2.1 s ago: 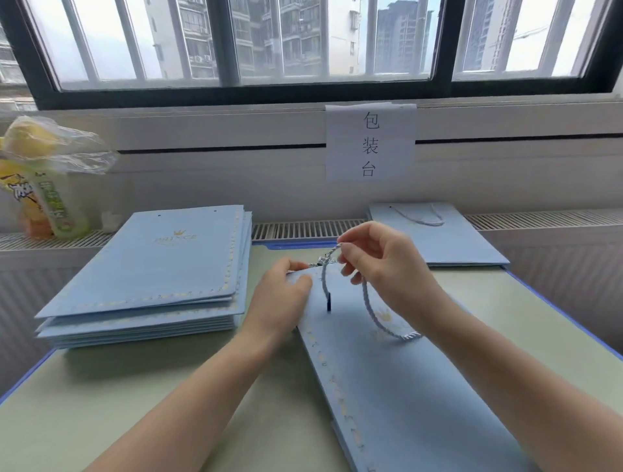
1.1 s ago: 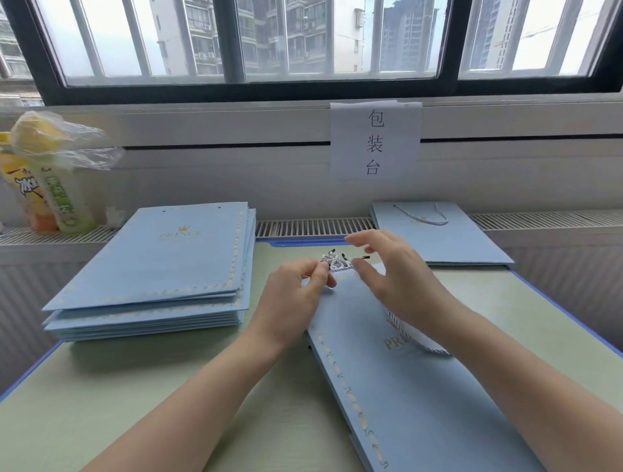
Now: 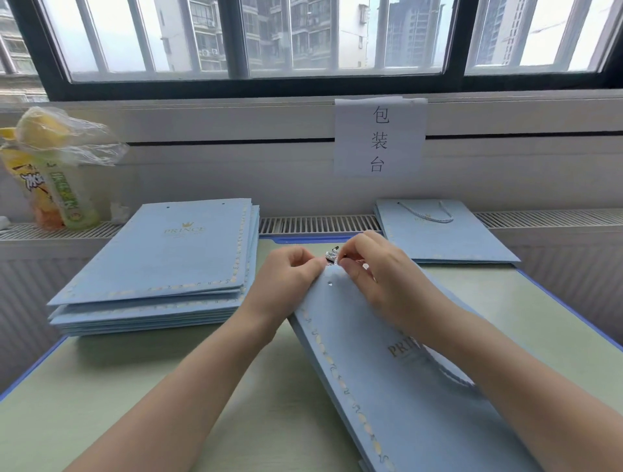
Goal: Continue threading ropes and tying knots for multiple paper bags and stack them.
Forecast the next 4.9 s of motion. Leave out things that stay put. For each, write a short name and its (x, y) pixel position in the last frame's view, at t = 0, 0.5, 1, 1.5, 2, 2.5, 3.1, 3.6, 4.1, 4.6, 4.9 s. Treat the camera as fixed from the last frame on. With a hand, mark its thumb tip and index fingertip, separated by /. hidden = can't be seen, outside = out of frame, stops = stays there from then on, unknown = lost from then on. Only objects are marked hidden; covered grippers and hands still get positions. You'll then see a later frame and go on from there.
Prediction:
twisted silver-blue rope handle: (438, 362) (436, 363) (436, 366) (430, 367) (425, 365) (423, 365) (407, 316) (408, 313) (371, 241) (383, 324) (387, 356)
left hand: (323, 257)/(320, 277) (327, 256)/(319, 277) (327, 257)/(307, 287) (329, 254)/(313, 284) (334, 256)/(319, 285) (338, 258)/(319, 286) (325, 266)/(294, 287) (345, 242)/(360, 261) (339, 258)/(349, 265) (347, 283)/(376, 292) (330, 287)/(340, 282)
right hand: (341, 259)/(339, 262) (335, 271)/(329, 271) (322, 281)/(328, 281) (325, 277)/(325, 276) (322, 278)/(326, 278) (323, 280)/(327, 281) (365, 242)/(346, 248) (353, 237)/(347, 229) (417, 211)/(412, 199) (406, 214)/(397, 227) (372, 259)/(377, 279)

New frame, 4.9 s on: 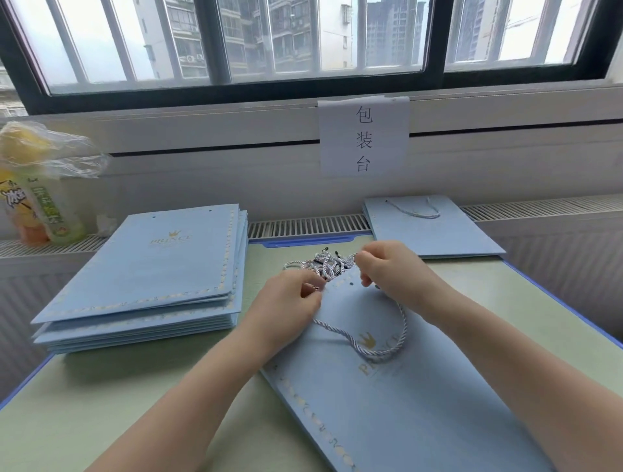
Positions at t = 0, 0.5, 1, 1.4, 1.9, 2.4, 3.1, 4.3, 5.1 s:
light blue PRINCE paper bag: (409, 380) (401, 399) (400, 401) (399, 401) (397, 397) (396, 398) (394, 396) stops
twisted silver-blue rope handle: (378, 354) (364, 394) (366, 401) (364, 403) (365, 401) (363, 395) (363, 387) (363, 375) (372, 377)
left hand: (319, 289)/(328, 283) (325, 289)/(327, 292) (315, 309)/(332, 299) (331, 297)/(322, 308) (332, 285)/(332, 304) (322, 288)/(321, 297) (324, 280)/(323, 294) (311, 272)/(318, 294) (306, 302)/(325, 296)
right hand: (359, 259)/(365, 278) (326, 293)/(343, 308) (328, 280)/(346, 306) (314, 289)/(334, 312) (312, 285)/(332, 314) (314, 300)/(318, 285) (328, 277)/(332, 281) (366, 279)/(338, 282) (313, 279)/(311, 280)

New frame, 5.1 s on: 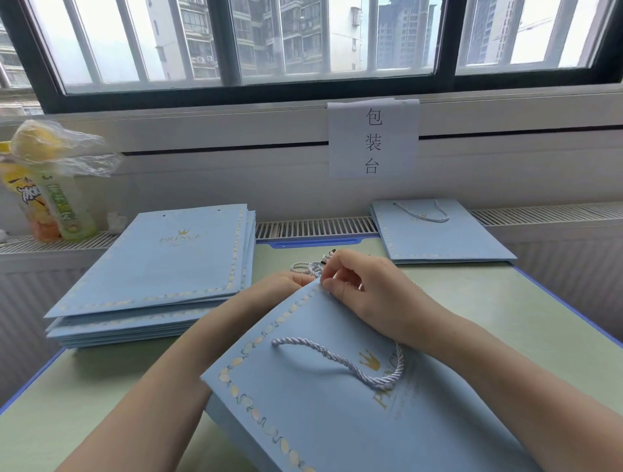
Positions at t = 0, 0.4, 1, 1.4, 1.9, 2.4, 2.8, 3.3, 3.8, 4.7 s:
light blue PRINCE paper bag: (401, 397) (405, 399) (402, 395) (425, 357) (406, 318) (353, 257) (302, 220) (358, 173) (315, 258) (345, 290)
twisted silver-blue rope handle: (380, 381) (367, 369) (360, 334) (410, 274) (402, 245) (352, 239) (326, 226) hidden hidden hidden
left hand: (314, 303)/(333, 298) (309, 319)/(331, 315) (317, 294)/(311, 319) (321, 258)/(335, 264) (300, 247)/(314, 253) (254, 225)/(266, 227) (249, 196)/(261, 207) (273, 214)/(260, 198) (261, 225)/(263, 231) (274, 271)/(305, 239)
right hand: (321, 281)/(320, 281) (330, 273)/(325, 274) (351, 252)/(332, 261) (452, 200)/(429, 191) (432, 195)/(418, 188) (370, 230)/(362, 230) (358, 271)/(327, 230) (407, 195)/(414, 177) (396, 269)/(385, 285) (454, 182)/(438, 169)

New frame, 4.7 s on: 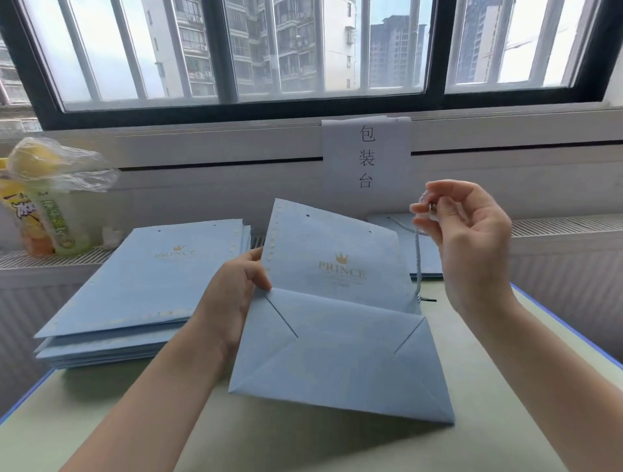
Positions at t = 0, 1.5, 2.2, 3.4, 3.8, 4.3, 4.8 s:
light blue PRINCE paper bag: (339, 307) (370, 396) (370, 404) (364, 412) (364, 412) (365, 410) (371, 402)
twisted silver-blue rope handle: (419, 263) (346, 279) (329, 284) (322, 301) (336, 301) (303, 304) (320, 285)
left hand: (268, 288)/(298, 256) (292, 272)/(300, 274) (301, 262)/(282, 292) (307, 268)/(278, 298) (313, 268)/(293, 298) (311, 268)/(294, 297) (297, 267)/(276, 298)
right hand: (442, 200)/(426, 188) (321, 275)/(319, 276) (313, 286)/(308, 285) (305, 303)/(303, 299) (300, 301)/(300, 301) (301, 299)/(301, 296) (333, 264)/(328, 268)

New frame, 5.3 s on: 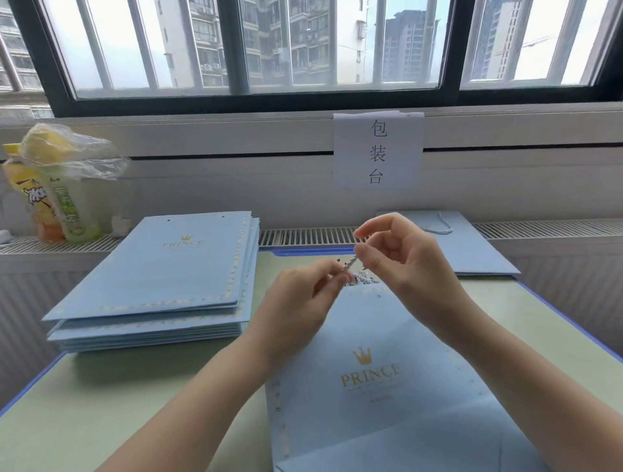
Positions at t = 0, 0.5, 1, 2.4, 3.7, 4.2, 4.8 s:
light blue PRINCE paper bag: (380, 401) (371, 411) (371, 416) (359, 431) (358, 432) stops
twisted silver-blue rope handle: (350, 263) (369, 252) (369, 288) (345, 363) (345, 362) (342, 368) (344, 376)
left hand: (349, 273)/(351, 279) (319, 269)/(318, 296) (342, 314)/(341, 304) (335, 311)/(331, 319) (322, 309)/(329, 317) (325, 298)/(318, 321) (325, 294)/(322, 310)
right hand: (354, 245)/(355, 240) (416, 210)/(419, 209) (420, 216)/(410, 204) (333, 302)/(333, 301) (335, 304)/(338, 307) (322, 314)/(321, 307) (327, 312)/(325, 312)

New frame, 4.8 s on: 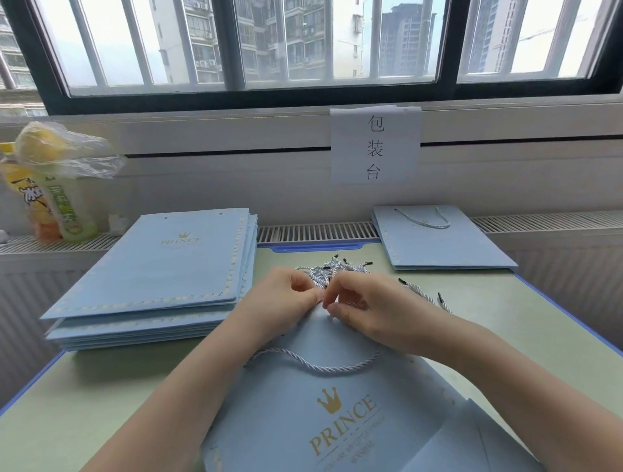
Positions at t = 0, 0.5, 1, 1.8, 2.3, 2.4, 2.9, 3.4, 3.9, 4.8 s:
light blue PRINCE paper bag: (358, 428) (394, 373) (370, 308) (354, 367) (383, 410) (385, 412) (378, 374) (369, 338) (366, 319) (405, 252)
twisted silver-blue rope handle: (343, 370) (408, 272) (398, 243) (439, 359) (437, 406) (440, 406) (416, 327) (375, 288) (392, 274) (405, 235)
left hand: (323, 289)/(320, 305) (306, 243)/(294, 223) (300, 253)/(312, 254) (334, 271)/(342, 272) (339, 278)/(338, 289) (349, 281)/(346, 288) (304, 233)/(307, 245) (267, 216)/(270, 228) (346, 293)/(371, 265) (375, 371)/(386, 267)
right hand: (325, 307)/(324, 307) (447, 188)/(444, 185) (428, 208)/(420, 202) (383, 235)/(417, 268) (340, 262)/(361, 292) (344, 258)/(370, 287) (400, 212)/(396, 229) (391, 221)/(367, 233) (416, 216)/(402, 231) (497, 201)/(474, 199)

